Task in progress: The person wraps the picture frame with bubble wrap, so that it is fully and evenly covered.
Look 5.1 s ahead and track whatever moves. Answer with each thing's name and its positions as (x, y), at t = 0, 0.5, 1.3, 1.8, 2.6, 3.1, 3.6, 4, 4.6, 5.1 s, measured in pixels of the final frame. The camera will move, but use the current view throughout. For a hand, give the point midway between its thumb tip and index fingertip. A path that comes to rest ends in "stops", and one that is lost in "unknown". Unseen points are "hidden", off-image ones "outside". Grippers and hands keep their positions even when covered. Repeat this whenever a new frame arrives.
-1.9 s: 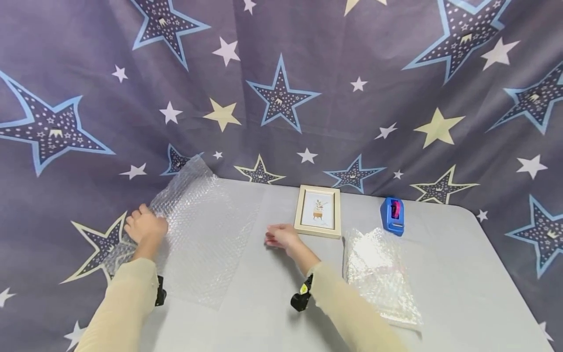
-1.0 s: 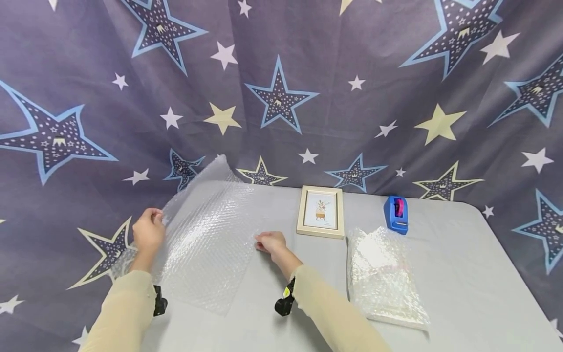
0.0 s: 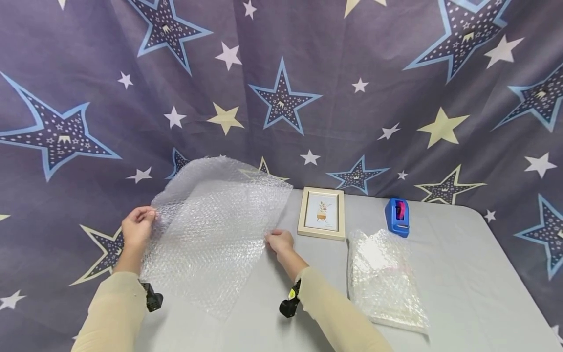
clear bubble wrap sheet: (209, 233) (223, 225) (236, 226) (236, 227) (234, 231) stops
wooden picture frame with deer print: (322, 212) (322, 212) (322, 212) (322, 212) (322, 212) (322, 212) (323, 213) (328, 211) (321, 199) (283, 199)
left hand: (152, 210) (168, 204) (187, 200) (190, 202) (234, 195) (292, 214) (295, 220) (300, 217) (291, 204) (253, 205)
right hand: (263, 234) (273, 231) (278, 241) (278, 242) (310, 225) (340, 210) (336, 219) (342, 217) (337, 206) (300, 207)

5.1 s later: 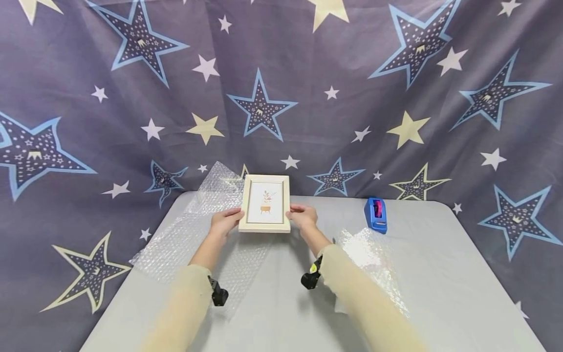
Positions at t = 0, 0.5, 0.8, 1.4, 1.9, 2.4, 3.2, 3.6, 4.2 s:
clear bubble wrap sheet: (218, 239) (218, 239) (218, 239) (218, 239) (239, 239) (257, 238) stops
wooden picture frame with deer print: (266, 203) (235, 213) (228, 223) (221, 233) (242, 235) (262, 232) (255, 234) stops
left hand: (237, 211) (207, 222) (200, 232) (193, 244) (214, 244) (233, 241) (227, 243) stops
right hand: (283, 210) (253, 219) (246, 230) (239, 241) (258, 245) (279, 243) (272, 245) stops

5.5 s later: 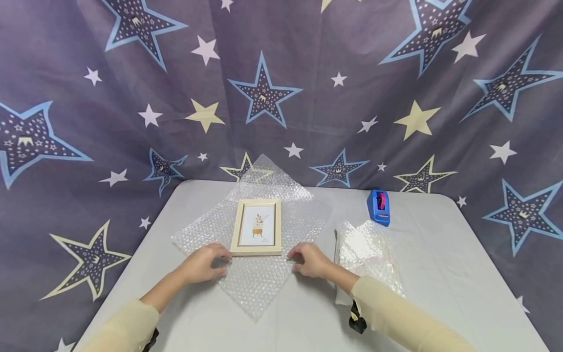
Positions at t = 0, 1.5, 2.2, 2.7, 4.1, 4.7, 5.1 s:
left hand: (223, 264) (223, 253) (226, 233) (230, 230) (230, 231) (235, 203) (235, 188)
right hand: (285, 262) (280, 268) (275, 236) (279, 239) (263, 243) (264, 244) (267, 247)

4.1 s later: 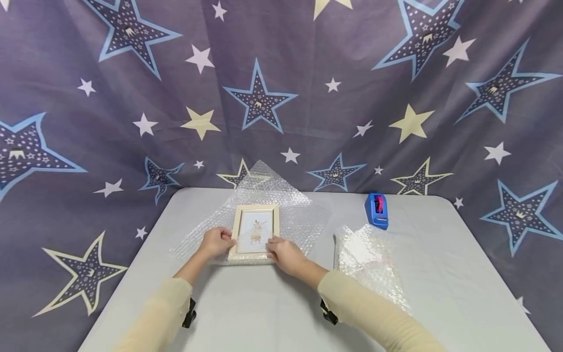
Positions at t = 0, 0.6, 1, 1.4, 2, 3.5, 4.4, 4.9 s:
left hand: (228, 238) (233, 209) (233, 194) (237, 191) (252, 190) (253, 207) (254, 241) (254, 245)

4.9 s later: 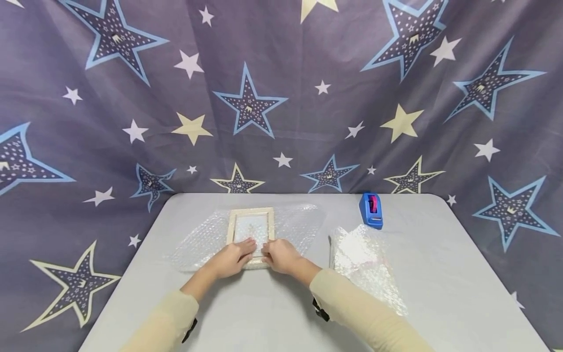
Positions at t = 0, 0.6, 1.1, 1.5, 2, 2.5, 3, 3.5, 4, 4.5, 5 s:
right hand: (257, 254) (258, 255) (266, 242) (295, 226) (309, 225) (300, 233) (301, 231) (301, 231) (293, 224) (293, 219) (269, 225)

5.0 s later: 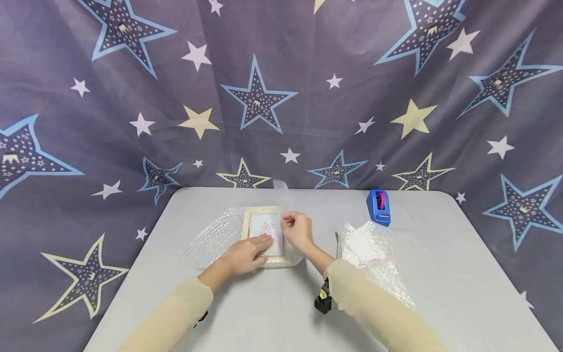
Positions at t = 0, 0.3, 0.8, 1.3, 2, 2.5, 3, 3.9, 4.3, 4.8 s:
left hand: (265, 248) (264, 247) (263, 250) (260, 244) (258, 244) (259, 244) (259, 245) (259, 246) (258, 246) (251, 238)
right hand: (277, 221) (264, 228) (261, 234) (265, 239) (270, 245) (273, 242) (278, 244) (275, 248) stops

